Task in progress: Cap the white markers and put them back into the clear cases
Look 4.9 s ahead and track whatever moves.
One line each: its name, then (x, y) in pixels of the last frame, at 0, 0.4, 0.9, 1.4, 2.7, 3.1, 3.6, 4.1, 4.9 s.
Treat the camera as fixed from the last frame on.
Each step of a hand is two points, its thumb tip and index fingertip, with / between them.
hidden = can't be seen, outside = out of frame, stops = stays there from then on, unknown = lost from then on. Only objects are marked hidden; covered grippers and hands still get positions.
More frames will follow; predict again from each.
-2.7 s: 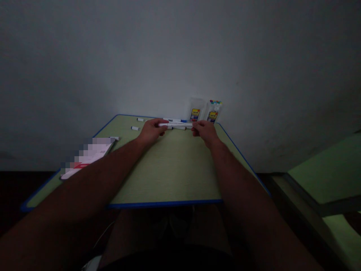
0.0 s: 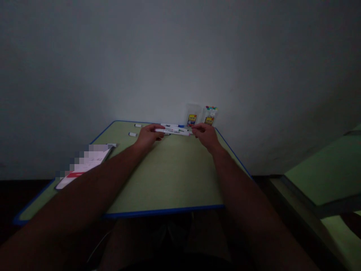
white marker with cap: (172, 132) (173, 133) (174, 133) (177, 132) (176, 131) (178, 132) (180, 131) stops
right hand: (192, 130)/(191, 128) (188, 135)/(187, 134) (189, 133)/(189, 133) (191, 130)/(191, 131) (191, 131)/(191, 130) (192, 131)/(192, 128) (194, 129)/(194, 127) (194, 130)/(195, 127) (196, 128)/(197, 126)

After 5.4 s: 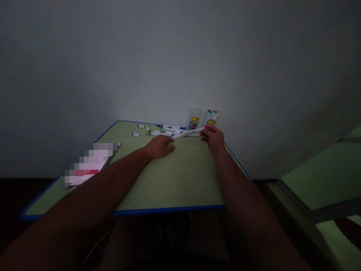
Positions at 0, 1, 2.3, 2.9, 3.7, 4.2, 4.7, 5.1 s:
white marker with cap: (189, 132) (210, 120) (223, 103) (218, 109) (213, 120) stops
right hand: (202, 129)/(204, 128) (225, 115)/(226, 112) (234, 93)/(234, 89) (224, 101)/(224, 98) (215, 113)/(215, 112) stops

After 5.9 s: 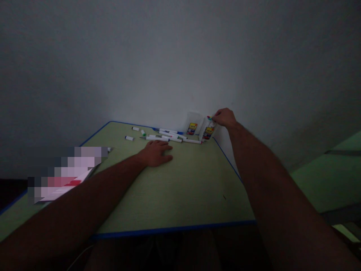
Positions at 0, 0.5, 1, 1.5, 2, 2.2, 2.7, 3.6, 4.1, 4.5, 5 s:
uncapped white marker with dark blue end: (156, 138) (156, 138) (156, 138) (156, 138) (156, 138) (156, 138) (157, 140) (183, 151) stops
white marker cap with dark blue tip: (129, 138) (129, 138) (129, 138) (129, 138) hidden hidden hidden (159, 148) stops
left hand: (173, 157)/(172, 148) (172, 157)/(172, 148) (172, 157)/(171, 149) (164, 149)/(161, 147) (142, 139)/(140, 132) (141, 139)/(139, 133) (140, 141)/(138, 139) (159, 150)/(161, 146) (157, 146)/(158, 144) (161, 152)/(160, 149) (160, 150)/(160, 148)
right hand: (214, 120)/(214, 118) (215, 115)/(215, 116) (191, 140)/(191, 139) (187, 145)/(187, 146) (178, 146)/(176, 142) (171, 147)/(167, 139) (167, 146)/(162, 142) (189, 154)/(186, 152) (195, 146)/(193, 147) (188, 155)/(187, 151) (188, 155)/(187, 153)

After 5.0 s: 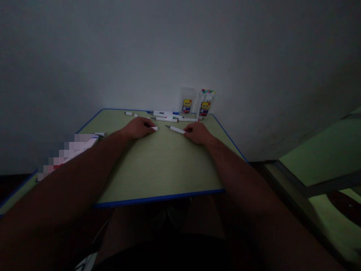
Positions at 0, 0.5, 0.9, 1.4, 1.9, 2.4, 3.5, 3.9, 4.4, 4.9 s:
uncapped white marker with dark blue end: (179, 131) (179, 123) (181, 123) (181, 124) (180, 122) (182, 123) (185, 126) stops
white marker cap with dark blue tip: (154, 129) (158, 123) stops
left hand: (155, 131)/(155, 130) (159, 127)/(158, 125) (160, 125)/(159, 124) (159, 127)/(159, 123) (159, 128)/(160, 121) (159, 125)/(158, 121) (162, 124)/(157, 125) stops
right hand: (185, 134)/(184, 132) (185, 128)/(183, 127) (185, 126)/(183, 125) (185, 125)/(182, 123) (183, 129)/(181, 125) (187, 128)/(184, 126) (185, 128)/(184, 125) (185, 129)/(185, 128) stops

